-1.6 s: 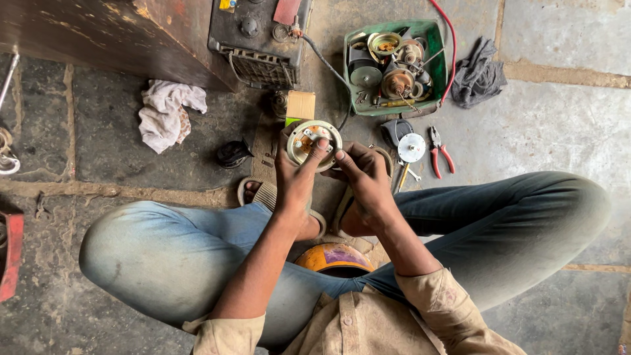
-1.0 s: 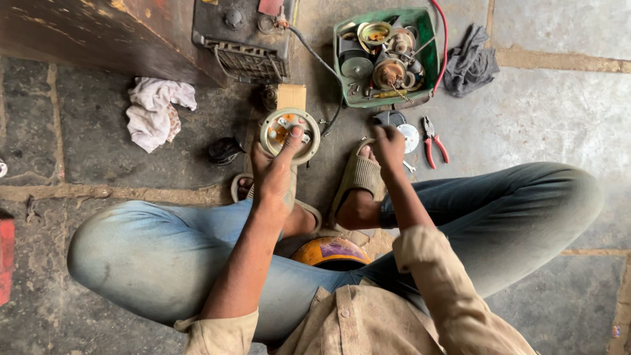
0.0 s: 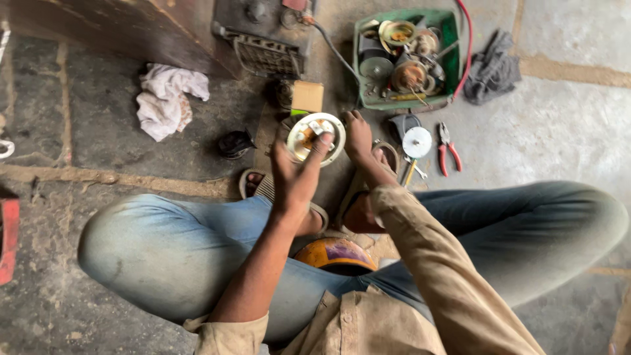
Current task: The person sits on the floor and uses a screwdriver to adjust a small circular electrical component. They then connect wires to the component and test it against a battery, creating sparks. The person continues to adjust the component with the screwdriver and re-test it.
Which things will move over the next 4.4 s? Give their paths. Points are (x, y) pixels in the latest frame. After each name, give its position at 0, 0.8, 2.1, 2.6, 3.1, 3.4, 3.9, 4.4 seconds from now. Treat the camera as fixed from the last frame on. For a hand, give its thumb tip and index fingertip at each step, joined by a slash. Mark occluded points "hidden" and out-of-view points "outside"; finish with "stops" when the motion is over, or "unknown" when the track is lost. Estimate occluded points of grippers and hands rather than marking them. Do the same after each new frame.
round metal horn housing: (317, 139) (313, 119) (286, 98) (278, 97) (272, 93) (273, 92) (272, 88) (267, 88)
black battery wire: (353, 75) (350, 59) (280, 18) (282, 14) (274, 2) (274, 1) stops
left hand: (329, 137)/(317, 122) (321, 114)/(304, 101) (297, 94)/(278, 78) (293, 91)/(275, 77) (284, 90)/(266, 71) (285, 87)/(269, 72) (284, 85)/(266, 67) (280, 82)/(262, 67)
right hand: (343, 124)/(341, 115) (347, 85)/(350, 84) (291, 93)/(298, 82) (289, 93)/(294, 82) (277, 87)/(282, 76) (278, 85)/(284, 76) (275, 80)/(282, 72) (272, 81)/(279, 70)

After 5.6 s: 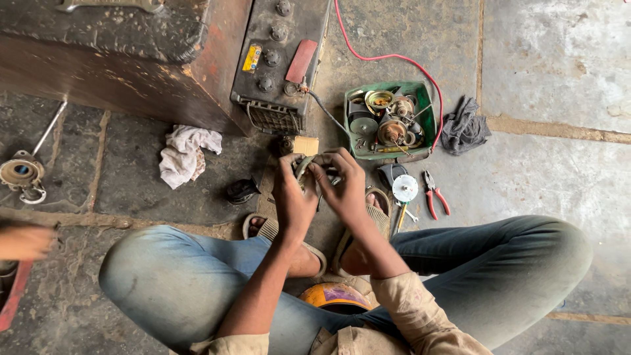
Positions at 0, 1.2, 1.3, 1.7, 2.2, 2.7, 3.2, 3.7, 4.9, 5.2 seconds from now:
round metal horn housing: (307, 173) (308, 170) (308, 172) (307, 173) (298, 171) (286, 176) (289, 179) (293, 179) (320, 189) (321, 188)
green and yellow screwdriver: (400, 217) (402, 207) (378, 210) (357, 189) (369, 195) (349, 195) (351, 194) (358, 196) (361, 203) (360, 202)
black battery wire: (341, 127) (353, 139) stops
left hand: (316, 168)/(298, 155) (318, 165)/(307, 154) (318, 166)/(308, 155) (319, 166)/(308, 154) (306, 168)/(300, 155) (273, 167)/(293, 146) (276, 171)/(304, 149) (284, 168)/(306, 149) (329, 184)/(332, 173) (328, 182)/(332, 172)
right hand: (314, 167)/(316, 163) (397, 195)/(383, 199) (382, 194)/(370, 197) (359, 190)/(352, 188) (366, 209)/(372, 180) (361, 204)/(359, 192) (364, 204)/(359, 187) (359, 204)/(367, 187) (359, 208)/(359, 208) (362, 202)/(361, 204)

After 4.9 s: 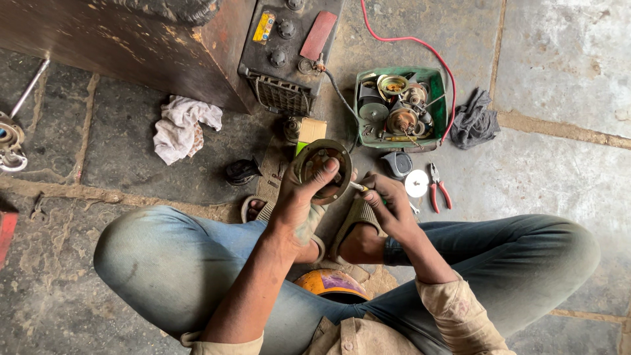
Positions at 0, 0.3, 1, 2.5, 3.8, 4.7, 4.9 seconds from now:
round metal horn housing: (323, 172) (324, 171) (313, 164) (277, 153) (301, 139) (293, 138) (292, 139)
green and yellow screwdriver: (363, 188) (362, 188) (356, 192) (362, 110) (356, 171) (354, 184) (353, 186)
left hand: (334, 167)/(337, 156) (333, 165)/(336, 155) (315, 156)/(322, 154) (280, 142)/(281, 136) (304, 148)/(314, 134) (302, 146)/(294, 119) (301, 146)/(292, 120)
right hand: (361, 193)/(360, 194) (363, 188)/(362, 190) (348, 196)/(356, 190) (353, 147)/(359, 141) (365, 198)/(373, 175) (378, 217)/(377, 186) (378, 220)/(375, 187)

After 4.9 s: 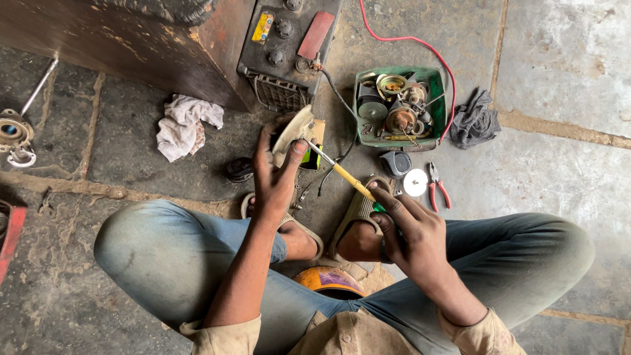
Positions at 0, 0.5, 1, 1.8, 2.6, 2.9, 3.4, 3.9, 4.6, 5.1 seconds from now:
green and yellow screwdriver: (354, 182) (353, 185) (360, 197) (371, 206) (366, 198) (370, 198) (368, 200) (382, 196) (379, 203) (380, 201)
left hand: (302, 142)/(294, 117) (298, 146)/(290, 123) (306, 148)/(300, 127) stops
right hand: (378, 216)/(375, 183) (374, 219)/(372, 184) (380, 217)/(372, 218) (375, 221)/(372, 229) (378, 224)/(377, 220) (378, 227)/(386, 210) (374, 230)/(368, 216) (376, 220)/(375, 189) (374, 223)/(375, 216) (376, 219)/(373, 225)

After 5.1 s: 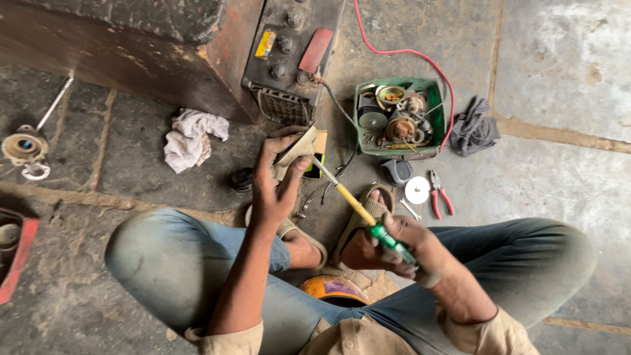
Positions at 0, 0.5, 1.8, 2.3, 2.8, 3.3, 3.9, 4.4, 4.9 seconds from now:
round metal horn housing: (297, 150) (299, 150) (345, 172) (355, 181) (318, 177) (327, 179) (333, 173) (337, 172) (339, 172)
green and yellow screwdriver: (361, 209) (358, 208) hidden (374, 150) (356, 190) (338, 209) stops
small silver spanner: (410, 208) (410, 208) (410, 208) (410, 208) (410, 208) (407, 204) (405, 201) (413, 200) (399, 192)
left hand: (304, 158)/(297, 138) (304, 159)/(297, 140) (341, 184)/(358, 158) (373, 209)/(334, 139) (324, 168)/(320, 161) (333, 171)/(327, 160) (337, 173)/(327, 151) (330, 164)/(330, 149) (326, 159)/(331, 151)
right hand: (374, 229)/(371, 235) (378, 230)/(372, 230) (381, 185)/(364, 179) (376, 180)/(366, 176) (344, 194)/(341, 201) (404, 205)/(415, 203) (408, 200)/(413, 199) (401, 209)/(411, 209) (410, 155)/(401, 162)

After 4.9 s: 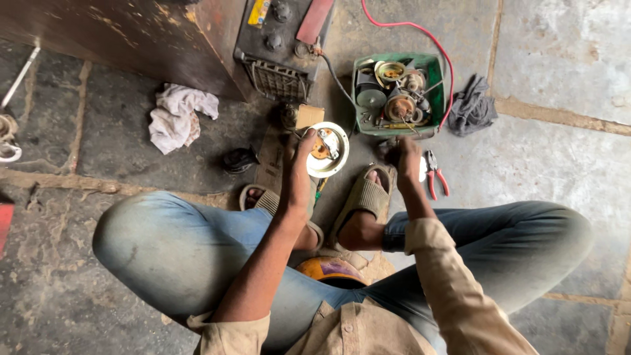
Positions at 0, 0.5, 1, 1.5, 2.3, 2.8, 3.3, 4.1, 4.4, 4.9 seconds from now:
round metal horn housing: (323, 149) (326, 155) (330, 154) (333, 153) (335, 155) (337, 158) (333, 160) (326, 160) (327, 160) (330, 156)
small silver spanner: (385, 169) (340, 140) (341, 143) (348, 142) (349, 146) (341, 157) (345, 153) (336, 153) stops
left hand: (309, 135)/(315, 126) (305, 139)/(320, 134) (318, 142)/(322, 134) (324, 137)/(324, 130) (328, 142)/(325, 141) (325, 143)/(325, 149) (329, 149)/(322, 143) (314, 137)/(314, 145) stops
right hand: (399, 132)/(389, 140) (349, 151)/(342, 138) (343, 149)/(349, 147) (353, 144)/(359, 143) (353, 150)/(363, 155) (344, 163)/(336, 176) (349, 154)/(349, 162) (338, 153)/(345, 162) (337, 155)/(351, 165) (335, 155)/(329, 174)

